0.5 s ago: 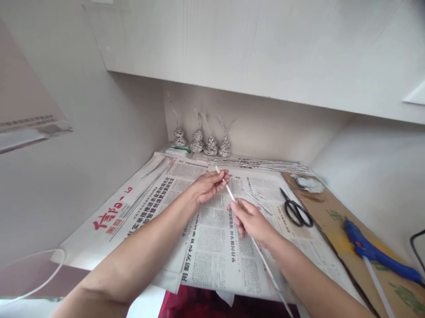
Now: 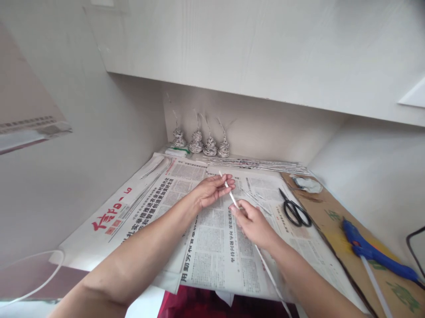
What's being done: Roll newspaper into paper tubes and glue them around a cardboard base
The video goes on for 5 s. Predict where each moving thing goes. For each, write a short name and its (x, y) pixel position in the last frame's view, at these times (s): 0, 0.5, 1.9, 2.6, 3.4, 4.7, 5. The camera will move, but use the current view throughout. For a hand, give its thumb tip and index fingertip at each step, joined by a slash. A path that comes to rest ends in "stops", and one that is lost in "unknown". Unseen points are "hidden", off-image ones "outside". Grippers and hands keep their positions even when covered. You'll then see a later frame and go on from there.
rolled newspaper tube: (251, 237) (252, 237) (258, 243) (260, 246) (261, 249) stops
left hand: (225, 177)/(230, 176) (229, 182)/(233, 178) (233, 185)/(237, 184) (234, 186)/(239, 187) (237, 190)/(240, 189) stops

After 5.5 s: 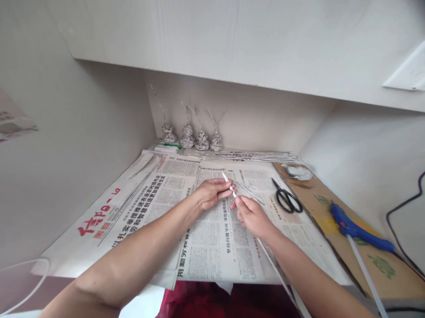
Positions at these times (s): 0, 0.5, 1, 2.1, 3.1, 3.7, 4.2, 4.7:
rolled newspaper tube: (257, 238) (254, 239) (254, 241) (254, 241) (258, 250) (256, 244) stops
blue hot glue gun: (351, 228) (351, 228) (351, 228) (351, 228) (348, 222) (304, 216) (265, 205) (265, 204)
left hand: (231, 184)/(233, 182) (232, 186)/(234, 183) (233, 189)/(234, 186) (237, 187)/(238, 184) (234, 186)/(236, 184) (240, 189)/(238, 186) (241, 191)/(241, 188) (241, 191)/(241, 189)
right hand: (237, 198)/(234, 209) (238, 191)/(240, 190) (231, 184)/(234, 186) (238, 179)/(238, 182) (361, 236)/(352, 213) (301, 228)/(293, 230) (265, 218)/(263, 219) (266, 217)/(265, 218)

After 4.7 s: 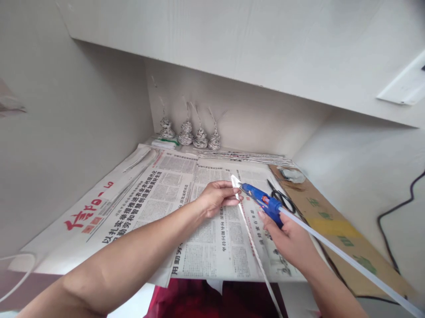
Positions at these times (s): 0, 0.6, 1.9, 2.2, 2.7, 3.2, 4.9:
right hand: (263, 217)/(262, 217) (266, 215)/(263, 207) (265, 215)/(263, 211) (266, 218)/(261, 210) (268, 218)/(265, 211) (267, 219)/(264, 212) unknown

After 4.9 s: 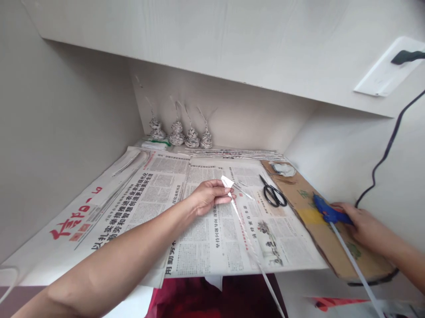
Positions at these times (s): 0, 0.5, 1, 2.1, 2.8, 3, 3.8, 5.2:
left hand: (231, 190)/(230, 187) (230, 189)/(228, 186) (230, 190)/(229, 185) (229, 187)/(231, 184) (230, 186)/(231, 185) (229, 186)/(230, 184) (229, 185)/(227, 185) (226, 183)/(225, 183)

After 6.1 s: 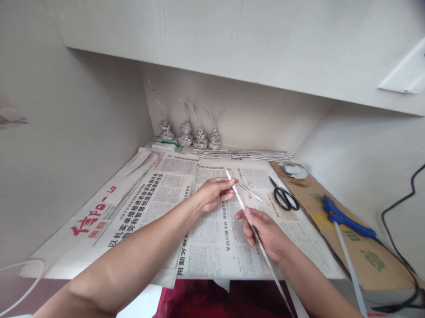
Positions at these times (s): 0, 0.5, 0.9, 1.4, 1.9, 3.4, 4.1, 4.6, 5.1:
rolled newspaper tube: (256, 237) (258, 236) (259, 234) (259, 230) (255, 228) hidden hidden hidden hidden
long flat newspaper strip: (121, 178) (121, 178) (121, 178) (121, 178) (121, 178) (121, 178) (122, 177) (144, 155) (194, 154)
left hand: (235, 182)/(237, 181) (233, 179)/(237, 179) (232, 179)/(235, 178) (222, 169)/(225, 173) (209, 164)/(215, 165) (203, 161)/(204, 166) (162, 160)/(148, 151) (162, 163)/(152, 161) (199, 163)/(198, 161)
right hand: (246, 209)/(240, 220) (250, 209)/(245, 223) (248, 211)/(244, 224) (253, 215)/(248, 227) (271, 249)/(275, 265) (239, 179)/(238, 182) (239, 181)/(237, 184) (240, 181)/(237, 183) (236, 183)/(235, 176)

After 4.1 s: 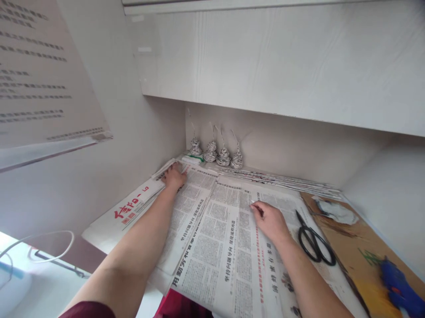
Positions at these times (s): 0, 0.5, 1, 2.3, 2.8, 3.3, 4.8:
long flat newspaper strip: (154, 181) (173, 166) (211, 171) (188, 225) (198, 266) (212, 268) (225, 260)
left hand: (186, 172)/(177, 163) (185, 175)/(178, 172) (215, 180)/(215, 177) unknown
right hand: (253, 207)/(251, 210) (254, 207)/(251, 208) (247, 207)/(249, 200) (242, 214)/(242, 214) (254, 215)/(250, 208) (247, 216)/(244, 213) (247, 225)/(241, 220)

